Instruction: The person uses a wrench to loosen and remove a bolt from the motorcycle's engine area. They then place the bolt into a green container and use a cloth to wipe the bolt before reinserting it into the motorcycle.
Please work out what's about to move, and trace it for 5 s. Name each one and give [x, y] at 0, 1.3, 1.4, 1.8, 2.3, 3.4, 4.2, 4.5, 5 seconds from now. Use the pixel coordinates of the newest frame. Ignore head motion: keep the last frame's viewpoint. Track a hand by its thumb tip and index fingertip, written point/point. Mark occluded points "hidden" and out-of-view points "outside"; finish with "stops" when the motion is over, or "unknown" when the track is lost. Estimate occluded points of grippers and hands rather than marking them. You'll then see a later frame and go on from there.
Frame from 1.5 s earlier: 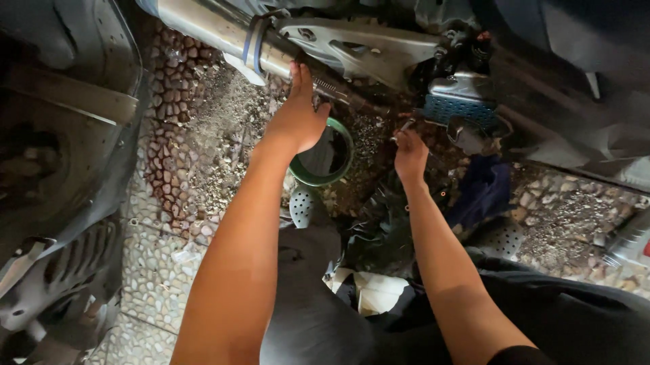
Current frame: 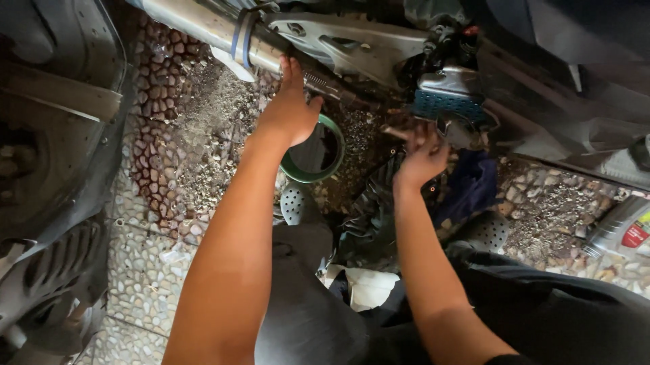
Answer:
silver ring wrench: [398, 133] [398, 119] [398, 120] [400, 121] [406, 120] [381, 139] [406, 119] [418, 121] [424, 117]
right hand: [436, 133]/[434, 125] [391, 127]/[384, 126] [390, 128]/[384, 127] [400, 128]/[393, 125] [408, 124]/[401, 126] [370, 155]/[371, 146] [407, 123]/[402, 121] [424, 125]/[424, 123] [431, 112]/[439, 109]

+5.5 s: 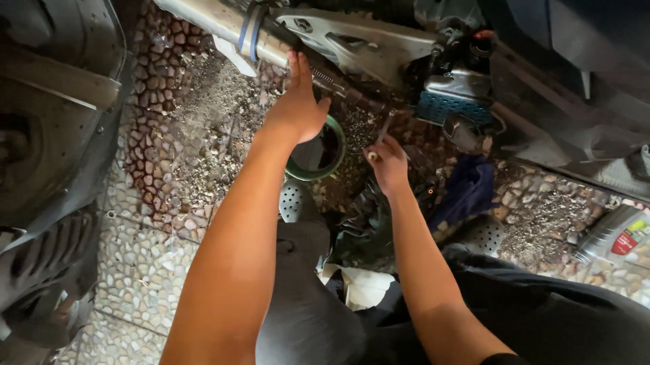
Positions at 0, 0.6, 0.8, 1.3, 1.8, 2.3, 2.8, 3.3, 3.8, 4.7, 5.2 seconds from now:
silver ring wrench: [383, 133] [399, 125] [405, 120] [428, 119] [401, 125] [388, 133] [399, 120] [400, 121] [415, 124] [388, 133] [395, 121]
right hand: [369, 152]/[369, 149] [398, 130]/[393, 129] [406, 126]/[402, 122] [441, 125]/[451, 123] [411, 139]/[413, 146] [382, 137]/[382, 133] [398, 123]/[397, 121] [400, 123]/[401, 124] [418, 128]/[424, 130] [385, 142]/[384, 138] [393, 124]/[388, 123]

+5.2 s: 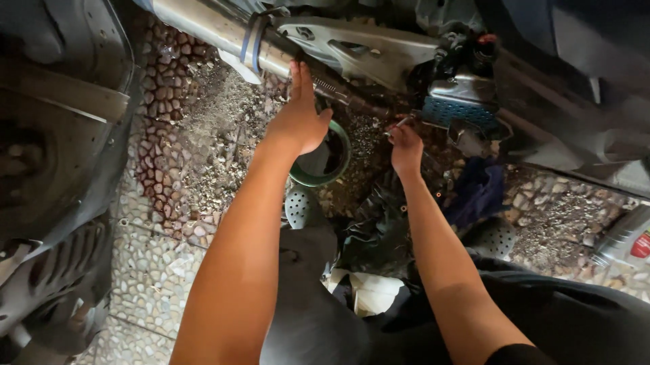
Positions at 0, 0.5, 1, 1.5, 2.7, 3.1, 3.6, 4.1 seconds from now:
silver ring wrench: [398, 126] [423, 123] [423, 134] [388, 130] [435, 125] [428, 132] [377, 137] [394, 126]
right hand: [396, 128]/[391, 127] [426, 131]/[428, 129] [435, 140]/[438, 142] [388, 133]/[387, 130] [448, 121]/[459, 119] [445, 143]/[450, 140] [372, 148]/[366, 142] [388, 131]/[388, 130]

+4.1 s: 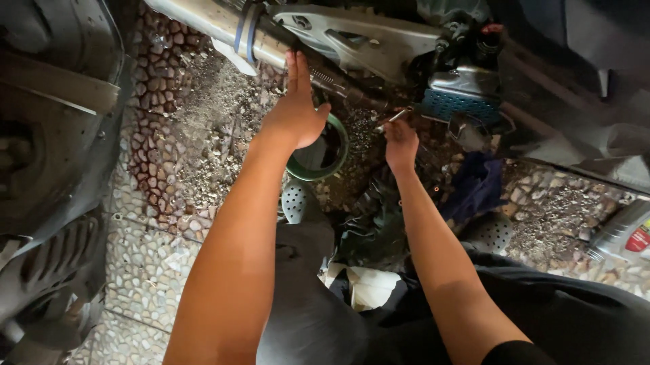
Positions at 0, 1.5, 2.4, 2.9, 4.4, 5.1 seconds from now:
silver ring wrench: [393, 120] [402, 121] [397, 116] [427, 125] [395, 119] [419, 120]
right hand: [387, 125]/[387, 124] [385, 140]/[392, 142] [389, 123]/[387, 119] [434, 136]/[441, 133] [379, 128]/[378, 126] [419, 128]/[421, 128]

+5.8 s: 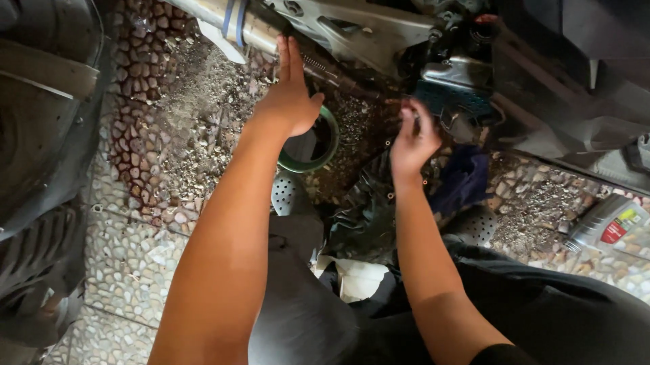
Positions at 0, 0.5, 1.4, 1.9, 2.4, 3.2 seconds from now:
silver ring wrench: [399, 129] [385, 143] hidden hidden hidden [577, 268]
small metal bolt: hidden hidden [367, 89] [521, 219] [575, 311] [508, 277]
left hand: [317, 99]/[286, 37] [319, 97]/[287, 36] [325, 83]/[295, 32] [466, 203]/[489, 169] [559, 337]/[576, 324] [501, 290]/[544, 269]
right hand: [409, 108]/[412, 100] [407, 97]/[400, 100] [371, 104]/[366, 111] [522, 241]/[546, 220] [548, 299]/[597, 295] [519, 265]/[508, 240]

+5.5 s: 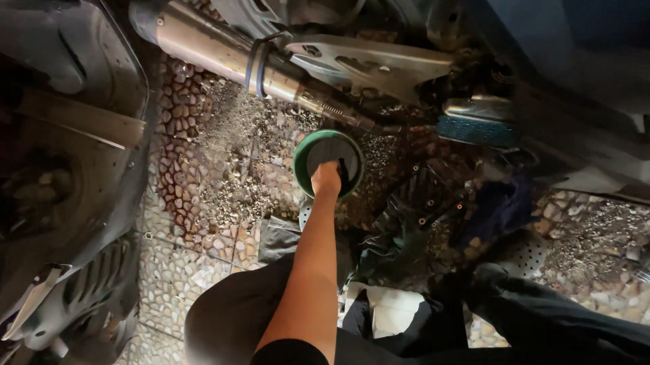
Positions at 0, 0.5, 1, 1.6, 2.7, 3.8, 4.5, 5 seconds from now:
silver ring wrench: hidden hidden hidden hidden [365, 177] [359, 172] [455, 173] [583, 224]
small metal bolt: hidden hidden hidden hidden hidden hidden [337, 139] [440, 187]
left hand: [336, 169]/[338, 168] [331, 169]/[334, 169] [339, 168]/[343, 166] [352, 183]/[352, 177] [329, 159]/[342, 127] [332, 165]/[346, 129] [336, 152]/[335, 137] [436, 207]/[433, 189]

